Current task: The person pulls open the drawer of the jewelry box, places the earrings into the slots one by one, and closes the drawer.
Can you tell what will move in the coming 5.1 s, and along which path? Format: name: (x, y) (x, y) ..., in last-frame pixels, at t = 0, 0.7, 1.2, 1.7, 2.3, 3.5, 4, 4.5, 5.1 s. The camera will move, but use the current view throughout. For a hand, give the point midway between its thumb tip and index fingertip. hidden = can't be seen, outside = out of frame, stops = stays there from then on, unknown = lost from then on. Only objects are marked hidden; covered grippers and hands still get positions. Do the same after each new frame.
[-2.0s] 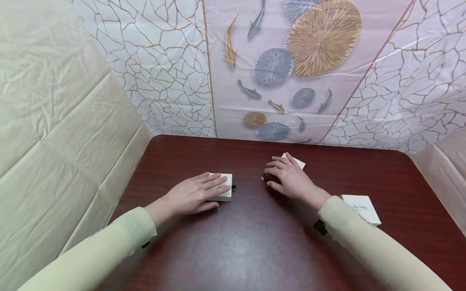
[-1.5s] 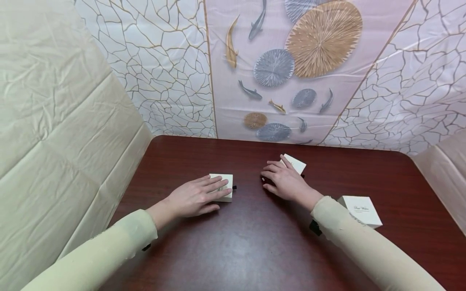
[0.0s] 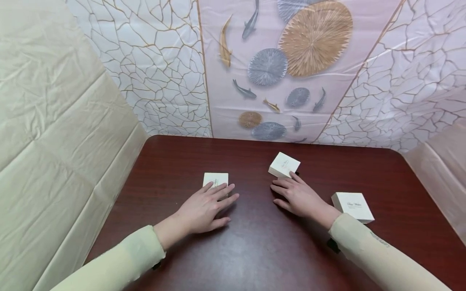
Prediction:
white drawer jewelry box: (284, 166) (284, 166) (284, 166) (283, 165) (278, 167) (264, 184) stops
right hand: (277, 192) (291, 201) (293, 186) (287, 169) (280, 171) (268, 188) (265, 191) (266, 189) (286, 182)

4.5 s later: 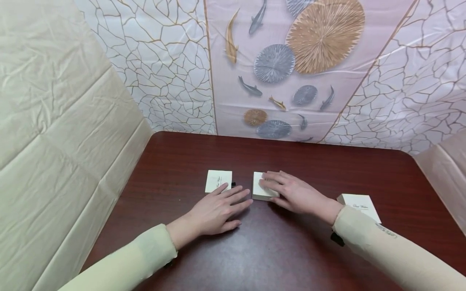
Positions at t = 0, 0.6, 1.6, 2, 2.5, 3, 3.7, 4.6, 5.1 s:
left hand: (251, 211) (274, 198) (276, 195) stops
right hand: (270, 189) (290, 181) (286, 188) (285, 189) (286, 188) (292, 189) (300, 189) (306, 186) (306, 191)

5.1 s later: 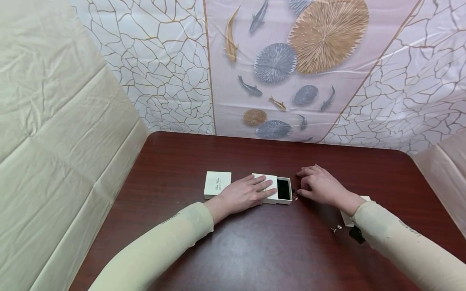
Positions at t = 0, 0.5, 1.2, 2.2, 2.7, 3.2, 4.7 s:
small stud earring: (299, 193) (298, 192) (299, 191) (289, 183) (283, 185) stops
right hand: (306, 192) (306, 191) (305, 191) (294, 184) (287, 185) stops

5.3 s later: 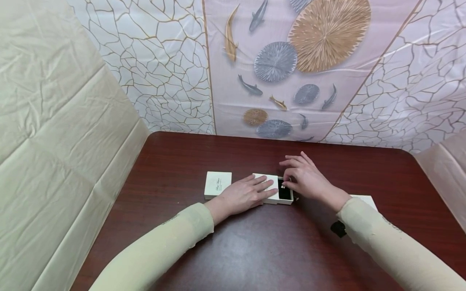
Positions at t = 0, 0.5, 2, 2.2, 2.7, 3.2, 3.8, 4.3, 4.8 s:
small stud earring: (297, 199) (297, 199) (297, 199) (297, 199) (297, 199) (298, 196) (292, 190) (286, 193) (284, 193)
right hand: (290, 184) (289, 184) (301, 198) (301, 199) (301, 199) (302, 196) (296, 193) (292, 193) (289, 193)

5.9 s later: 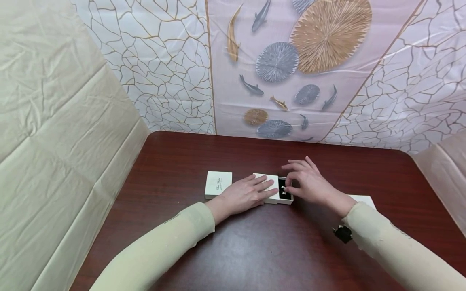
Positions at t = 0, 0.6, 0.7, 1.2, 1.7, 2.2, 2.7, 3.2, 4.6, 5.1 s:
right hand: (291, 188) (299, 184) (299, 186) (298, 190) (296, 190) (290, 190) (286, 190) (285, 190) (307, 188) (332, 194)

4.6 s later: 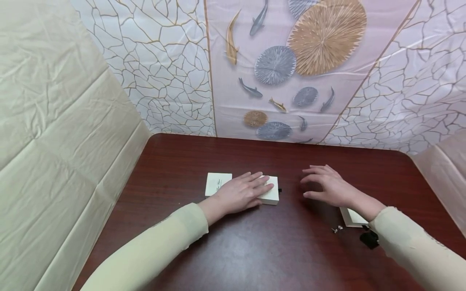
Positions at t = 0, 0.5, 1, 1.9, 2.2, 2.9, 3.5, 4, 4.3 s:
white drawer jewelry box: (357, 214) (357, 214) (359, 211) (353, 207) (344, 202) (326, 194) (324, 195) (322, 193) (320, 193)
left hand: (271, 193) (271, 198) (271, 210) (265, 221) (261, 224) stops
right hand: (306, 189) (331, 195) (349, 207) (344, 204) (335, 200) (318, 196) stops

